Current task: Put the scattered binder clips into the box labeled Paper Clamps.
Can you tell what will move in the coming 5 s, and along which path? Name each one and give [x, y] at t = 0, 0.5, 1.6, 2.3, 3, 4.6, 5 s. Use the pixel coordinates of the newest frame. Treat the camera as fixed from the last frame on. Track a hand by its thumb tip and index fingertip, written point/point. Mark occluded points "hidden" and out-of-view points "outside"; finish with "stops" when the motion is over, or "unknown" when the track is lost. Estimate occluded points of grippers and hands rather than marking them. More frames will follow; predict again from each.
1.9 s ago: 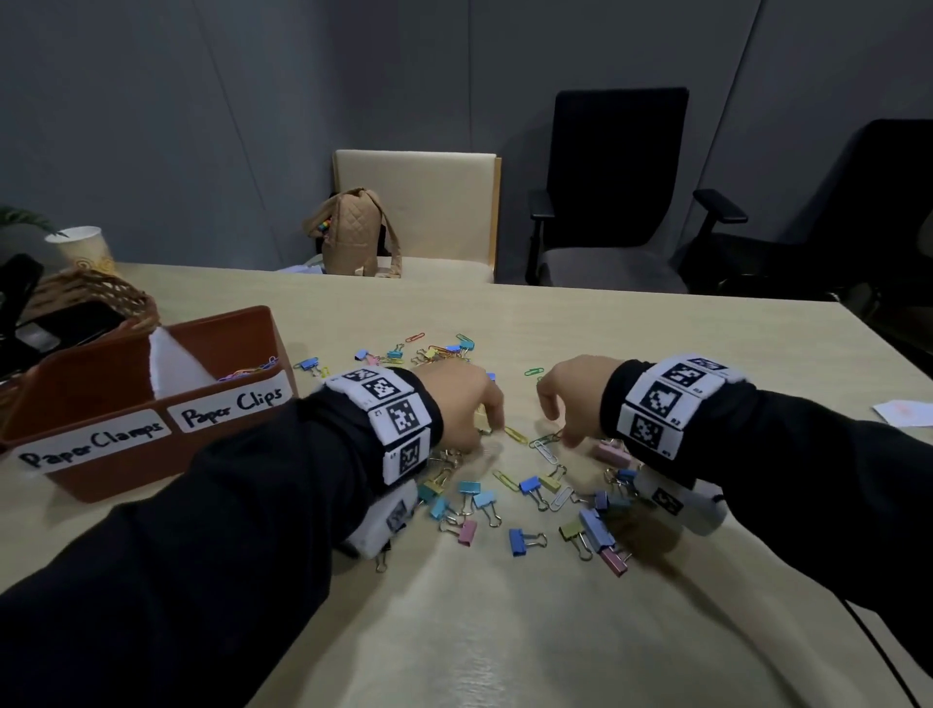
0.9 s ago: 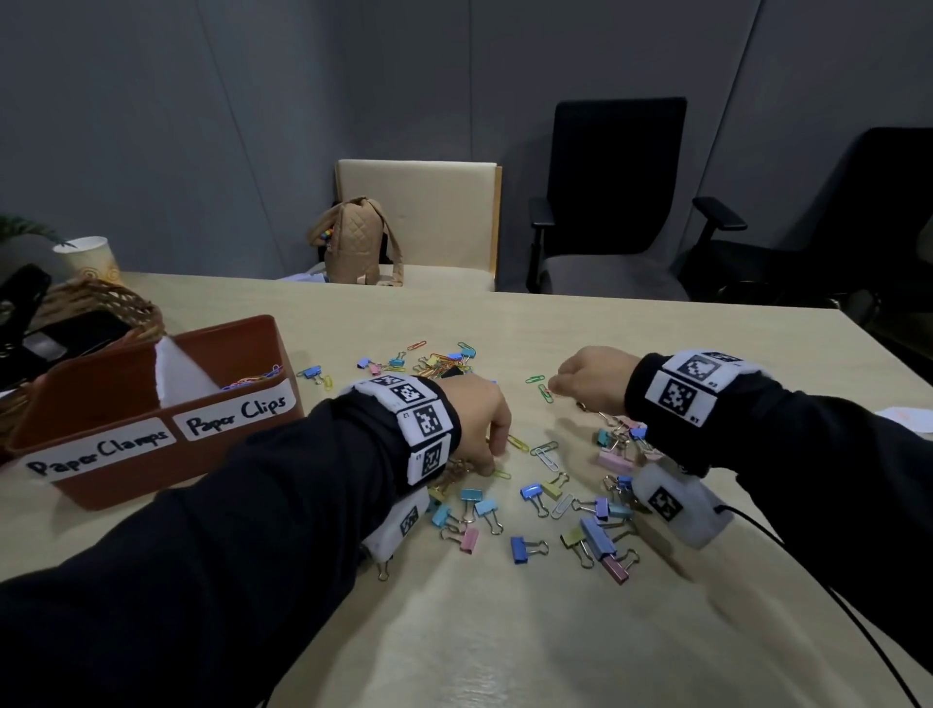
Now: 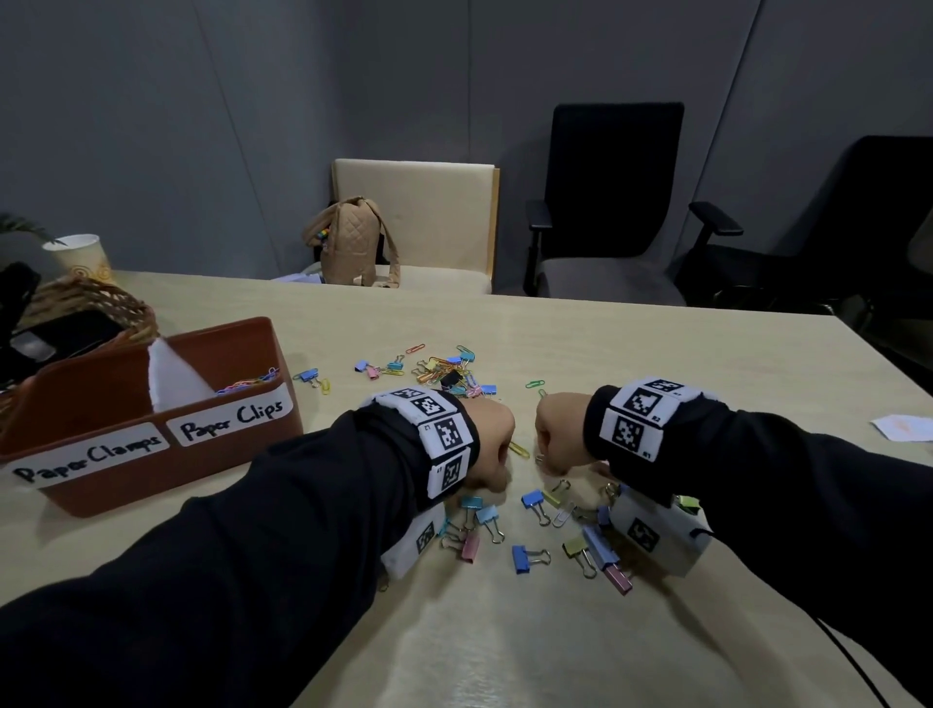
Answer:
left hand: [502, 482]/[482, 468] [493, 392]/[488, 407] [515, 404]/[494, 420] [272, 330]/[275, 360] [213, 345]/[224, 358] [291, 458]/[283, 458] [278, 453]/[273, 452]
right hand: [550, 461]/[563, 460] [577, 348]/[593, 362] [547, 490]/[568, 486] [429, 360]/[424, 368] [297, 339]/[259, 326] [560, 406]/[556, 403] [539, 415]/[552, 405]

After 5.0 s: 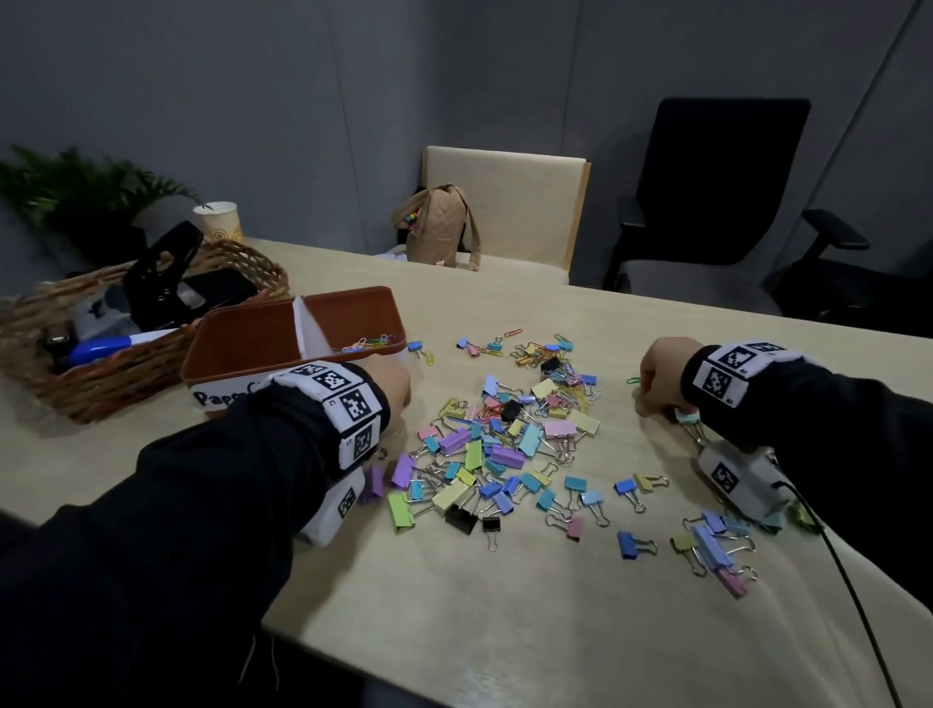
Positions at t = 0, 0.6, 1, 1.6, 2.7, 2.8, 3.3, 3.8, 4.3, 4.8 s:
left hand: [392, 412]/[386, 411] [393, 416]/[381, 414] [393, 431]/[380, 426] [412, 355]/[387, 386] [374, 414]/[371, 411] [383, 418]/[388, 414] [429, 421]/[438, 429] [442, 399]/[467, 402] [488, 401]/[489, 399] [482, 417]/[478, 408]
right hand: [640, 411]/[654, 403] [663, 358]/[652, 374] [644, 396]/[645, 384] [625, 401]/[638, 407] [379, 317]/[353, 300] [387, 316]/[352, 294] [506, 405]/[485, 422] [508, 406]/[483, 420] [534, 417]/[537, 418] [522, 427]/[511, 410]

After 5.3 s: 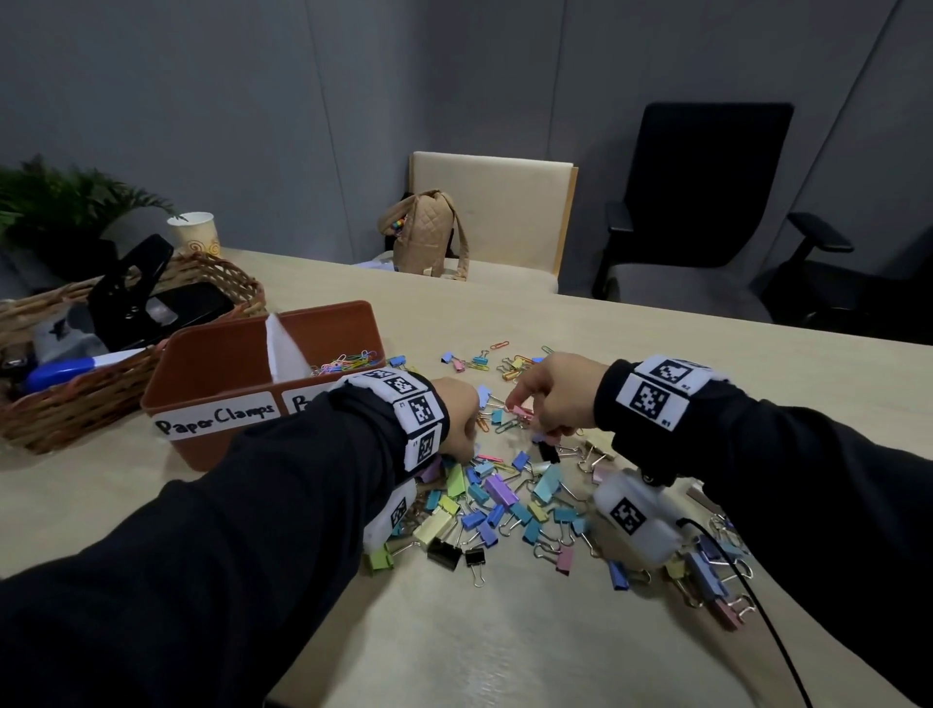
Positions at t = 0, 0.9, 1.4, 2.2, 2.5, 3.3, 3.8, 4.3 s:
pink paper clip: [522, 413] [566, 421] [593, 426] hidden hidden hidden hidden hidden
left hand: [471, 451]/[457, 446] [468, 396]/[489, 399] [495, 458]/[488, 448] [450, 351]/[442, 381] [379, 309]/[398, 330] [475, 412]/[483, 413] [476, 451]/[491, 453] [481, 461]/[476, 457]
right hand: [537, 428]/[509, 413] [587, 393]/[539, 380] [544, 371]/[563, 406] [503, 463]/[514, 452] [495, 461]/[511, 464] [501, 395]/[517, 403] [517, 426]/[511, 422] [523, 433]/[525, 435]

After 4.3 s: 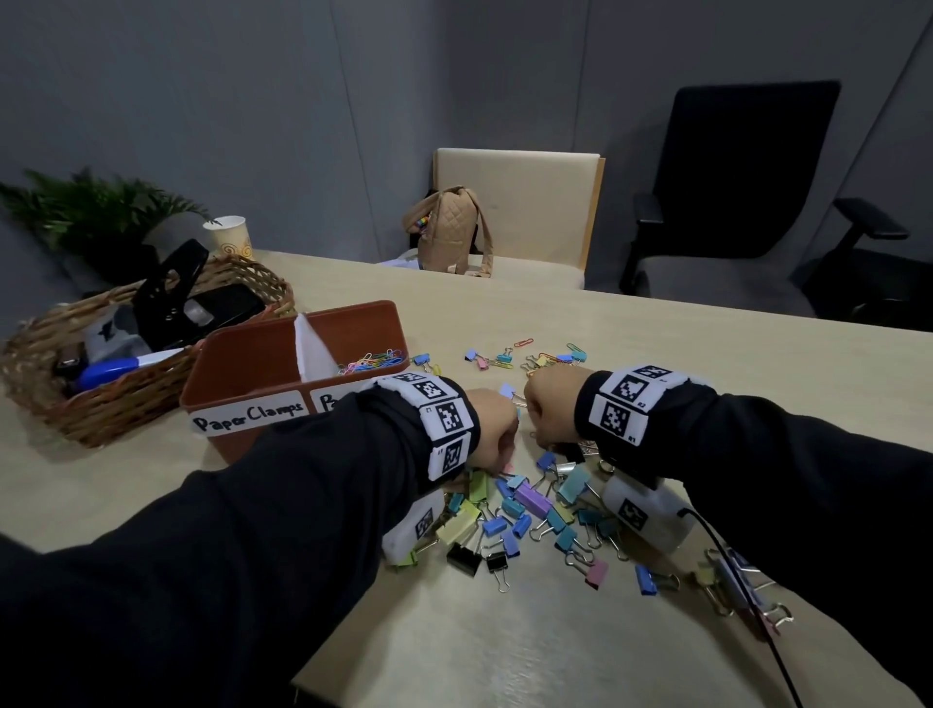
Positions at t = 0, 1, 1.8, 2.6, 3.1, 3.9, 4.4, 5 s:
left hand: [505, 460]/[500, 456] [499, 457]/[500, 454] [439, 371]/[453, 366] [366, 346]/[358, 356] [491, 378]/[487, 378] [551, 390]/[557, 394] [574, 392]/[586, 395] [572, 413]/[566, 396]
right hand: [548, 432]/[550, 435] [551, 437]/[557, 440] [490, 350]/[492, 367] [392, 306]/[367, 290] [576, 362]/[569, 357] [614, 418]/[614, 396] [623, 405]/[610, 400] [624, 400]/[620, 393]

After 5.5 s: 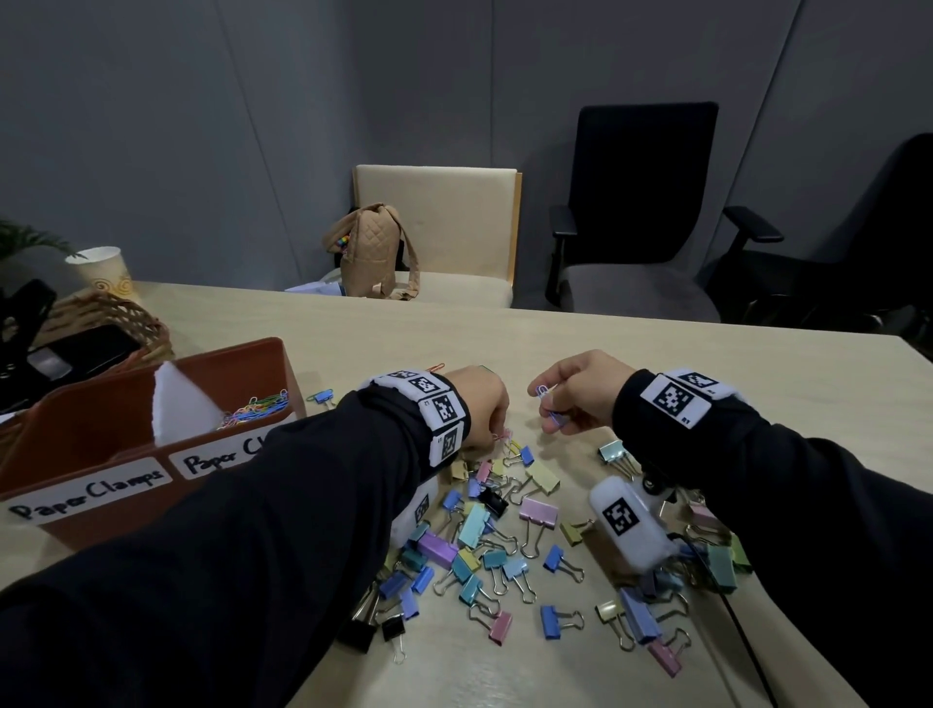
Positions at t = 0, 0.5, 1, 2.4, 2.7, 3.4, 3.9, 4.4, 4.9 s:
left hand: [487, 440]/[494, 437] [473, 398]/[484, 409] [485, 431]/[496, 423] [433, 328]/[400, 371] [292, 337]/[259, 386] [238, 374]/[224, 361] [371, 416]/[385, 392] [386, 471]/[397, 422] [401, 424]/[402, 387]
right hand: [553, 406]/[536, 397] [521, 414]/[512, 411] [524, 443]/[507, 437] [459, 382]/[462, 380] [321, 357]/[320, 361] [291, 355]/[271, 330] [479, 417]/[444, 373] [483, 465]/[450, 431] [489, 436]/[448, 407]

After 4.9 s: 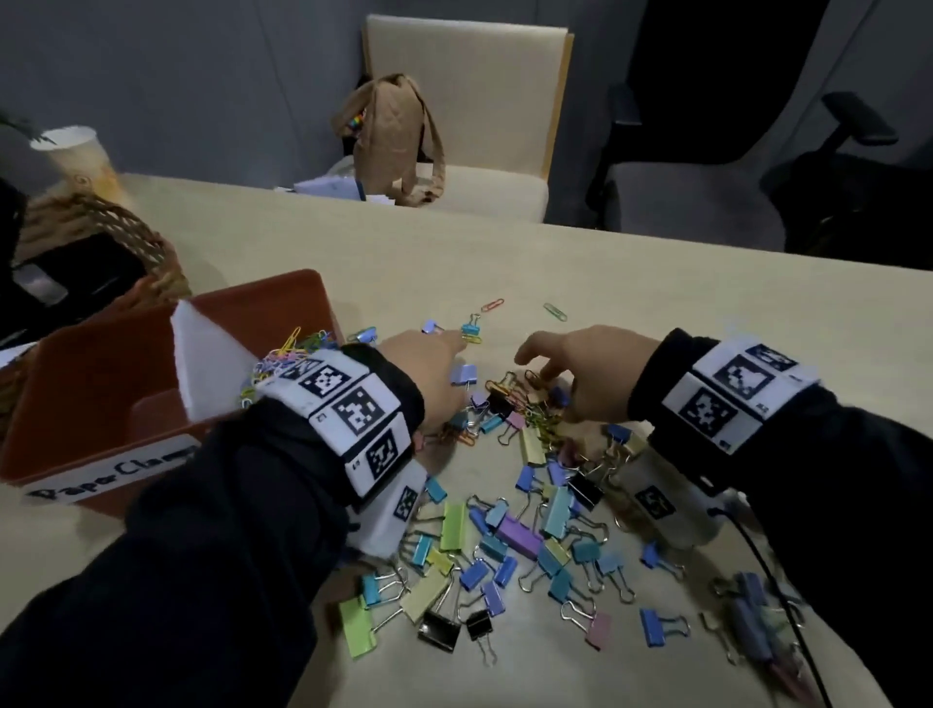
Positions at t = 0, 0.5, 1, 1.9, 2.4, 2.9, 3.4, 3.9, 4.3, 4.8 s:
orange paper clip: hidden hidden hidden hidden hidden hidden hidden [486, 357] [444, 390] [345, 287]
left hand: [464, 377]/[461, 330] [493, 424]/[455, 346] [529, 391]/[544, 381] [495, 359]/[509, 350] [317, 315]/[325, 309] [335, 295]/[341, 297] [496, 381]/[504, 386] [469, 369]/[465, 369] [419, 394]/[449, 394] [320, 308]/[335, 289]
right hand: [570, 397]/[517, 357] [579, 411]/[575, 391] [574, 425]/[581, 395] [602, 394]/[581, 389] [556, 354]/[537, 345] [544, 364]/[529, 367] [536, 379]/[520, 374] [572, 358]/[579, 357] [580, 363]/[582, 354] [528, 373]/[518, 381]

